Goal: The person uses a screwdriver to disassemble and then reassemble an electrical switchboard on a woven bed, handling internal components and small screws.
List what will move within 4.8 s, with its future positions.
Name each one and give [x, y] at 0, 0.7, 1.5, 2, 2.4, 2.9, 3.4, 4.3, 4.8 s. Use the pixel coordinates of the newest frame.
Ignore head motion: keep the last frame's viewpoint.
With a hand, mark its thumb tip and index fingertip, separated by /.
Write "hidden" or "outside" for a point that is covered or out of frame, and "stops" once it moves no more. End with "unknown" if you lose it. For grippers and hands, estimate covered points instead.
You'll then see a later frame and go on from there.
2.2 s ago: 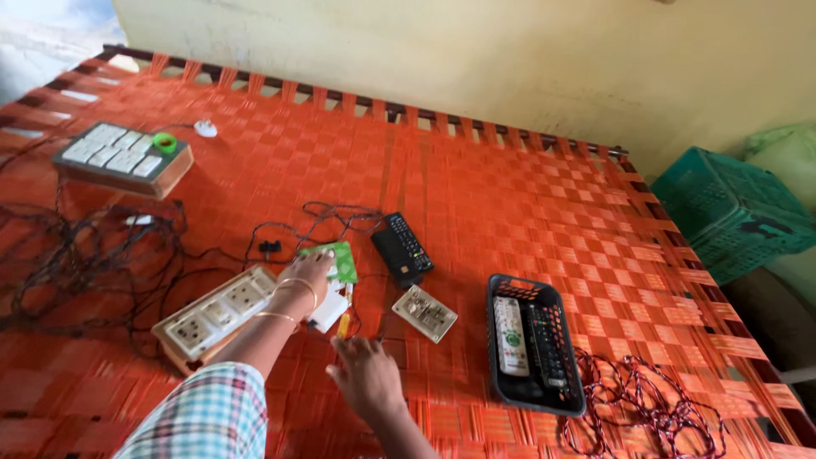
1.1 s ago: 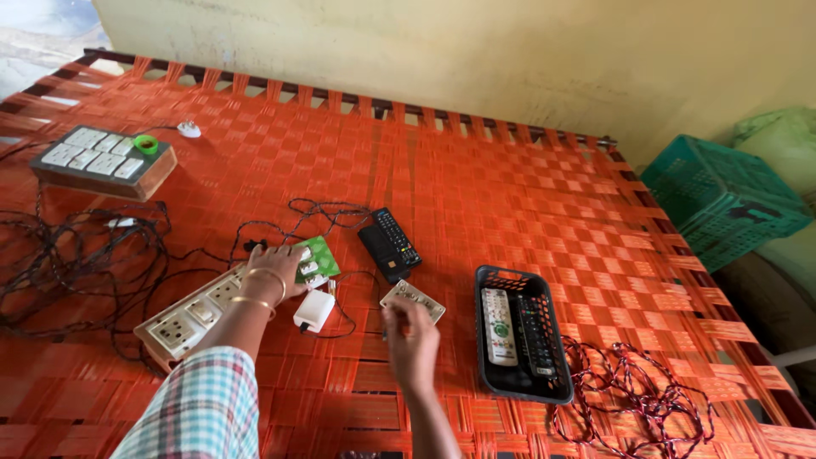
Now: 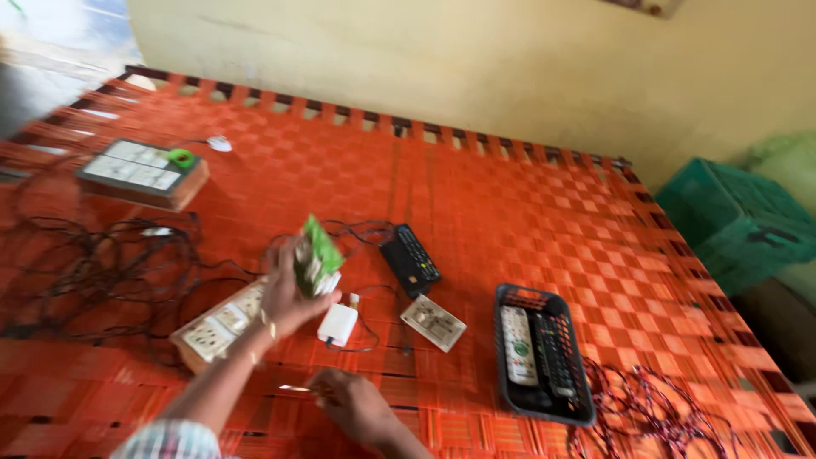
green switchboard with white switches: [318, 259] [275, 334] [308, 339] [300, 337] [321, 361] [310, 347] [321, 343] [312, 352] [315, 353]
yellow-handled screwdriver: [301, 390] [366, 334] [361, 339] [340, 354] [374, 341] [375, 335] [371, 338] stops
left hand: [338, 294]/[300, 233] [230, 325]/[293, 318] [288, 350]/[307, 350] [260, 333]/[288, 323] [257, 334]/[305, 343] [295, 360]/[304, 342] [272, 345]/[306, 336] [303, 350]/[300, 338] [299, 348]/[308, 342]
right hand: [320, 403]/[315, 385] [367, 349]/[375, 324] [340, 353]/[347, 346] [319, 368]/[322, 365] [355, 346]/[357, 346] [366, 338]/[358, 338] [355, 350]/[355, 337] [349, 357]/[350, 345] [351, 357]/[350, 345]

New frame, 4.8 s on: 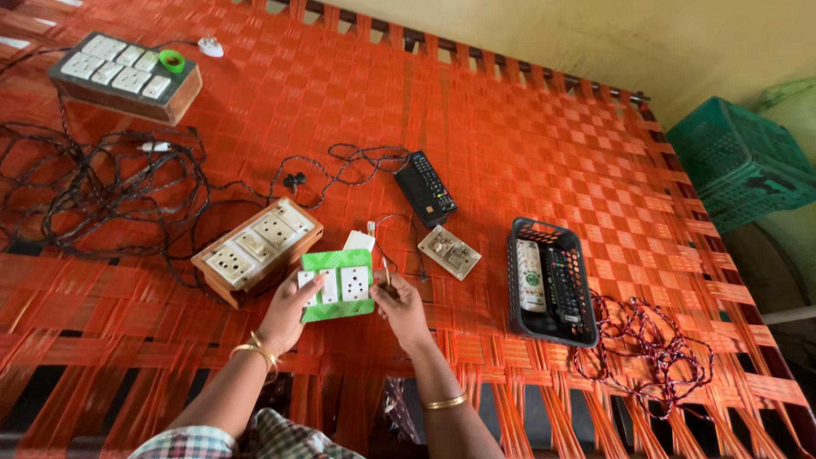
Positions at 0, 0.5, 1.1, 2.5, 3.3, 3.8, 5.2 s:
green switchboard with white switches: [337, 284] [320, 277] [319, 277] [330, 283] [329, 283] [330, 287] [334, 279]
yellow-handled screwdriver: [388, 277] [385, 281] [359, 293] [363, 338] [365, 326] [364, 314] [352, 295]
right hand: [372, 289]/[370, 278] [377, 287]/[381, 260] [359, 298]/[358, 289] [364, 316]/[353, 303] [368, 311]/[350, 301] [365, 314]/[358, 302] [363, 304]/[338, 292]

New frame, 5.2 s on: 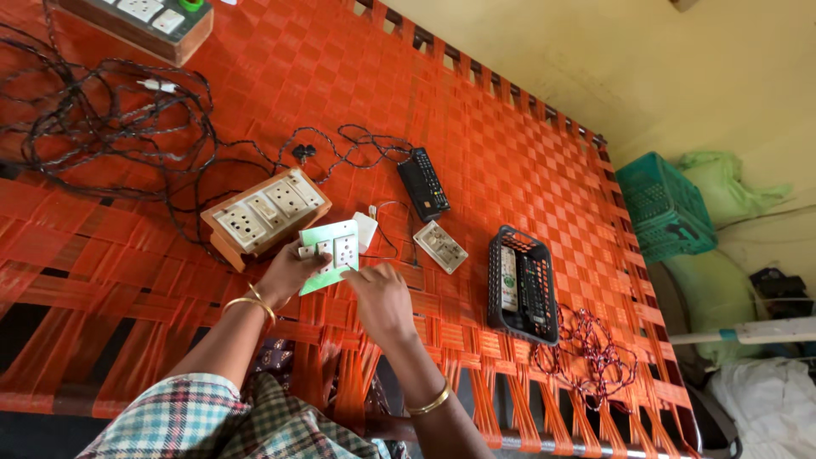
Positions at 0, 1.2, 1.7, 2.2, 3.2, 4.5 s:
yellow-handled screwdriver: [357, 274] [356, 274] [360, 275] [360, 277] [399, 258] [375, 270]
left hand: [329, 257]/[332, 248] [324, 263]/[322, 251] [324, 262]/[324, 252] [322, 260]/[324, 256] [325, 257]/[296, 216] [335, 277]/[353, 265]
right hand: [366, 284]/[344, 269] [360, 285]/[361, 276] [364, 276]/[368, 278] [355, 283]/[366, 281] [403, 262]/[408, 254] [376, 270]/[385, 259]

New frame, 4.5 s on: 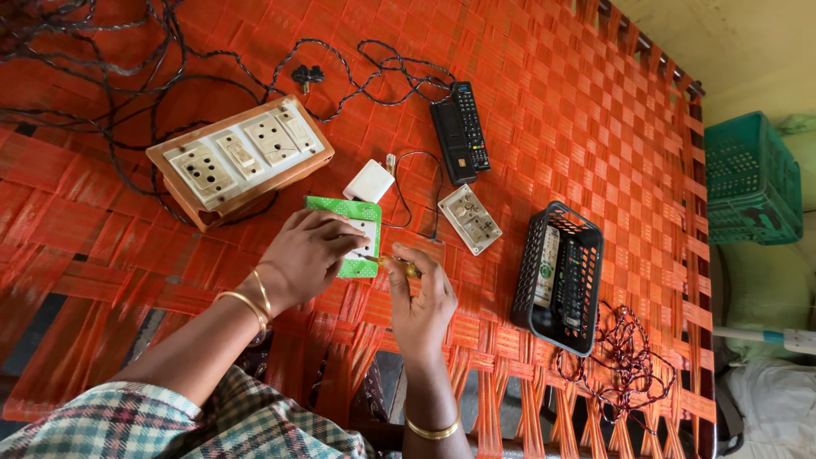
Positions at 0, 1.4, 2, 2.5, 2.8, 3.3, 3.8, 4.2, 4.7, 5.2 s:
right hand: [390, 263]/[404, 250] [391, 254]/[400, 240] [389, 260]/[392, 243] [388, 263]/[389, 250] [397, 255]/[406, 241] [397, 257]/[400, 247] [387, 259]/[390, 245] [386, 258]/[395, 251] [372, 265]/[389, 256] [383, 259]/[388, 247]

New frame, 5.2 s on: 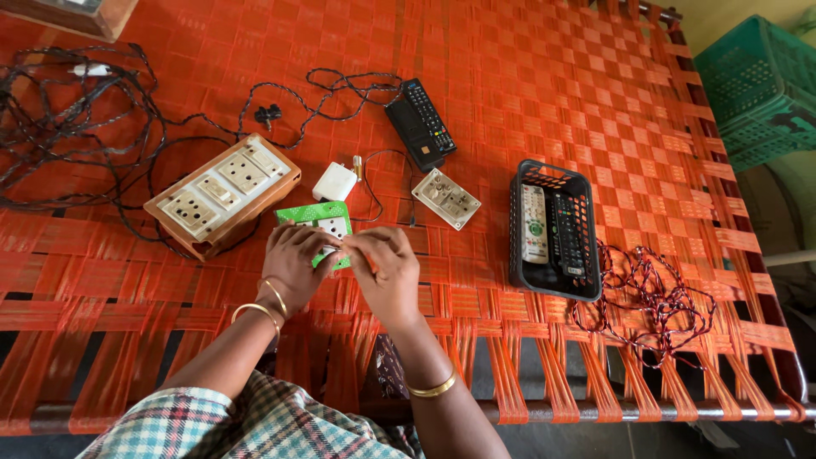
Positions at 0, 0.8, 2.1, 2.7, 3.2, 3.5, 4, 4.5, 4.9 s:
yellow-handled screwdriver: [343, 246] [364, 237] [387, 240] [356, 249] [348, 247] stops
right hand: [350, 247]/[349, 236] [375, 232]/[381, 213] [399, 233]/[403, 222] [356, 250]/[364, 233] [351, 250]/[354, 224] [362, 248]/[356, 226] [358, 253]/[347, 232] [344, 252]/[354, 240] [342, 249]/[359, 234]

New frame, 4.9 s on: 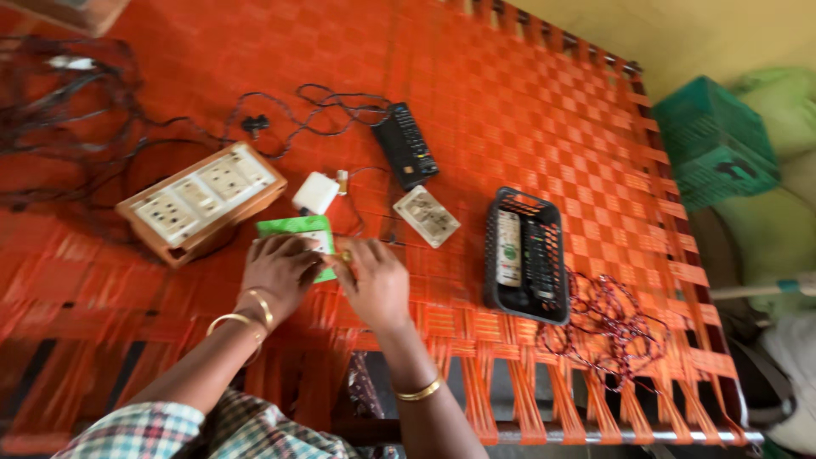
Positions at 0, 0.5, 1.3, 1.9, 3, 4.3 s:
yellow-handled screwdriver: [334, 256] [333, 260] [329, 260] [326, 260] [325, 260] [322, 268]
right hand: [329, 258]/[346, 245] [335, 264]/[329, 243] [335, 269]/[315, 250] [321, 263]/[334, 246] [326, 270]/[325, 253] [304, 273]/[329, 258]

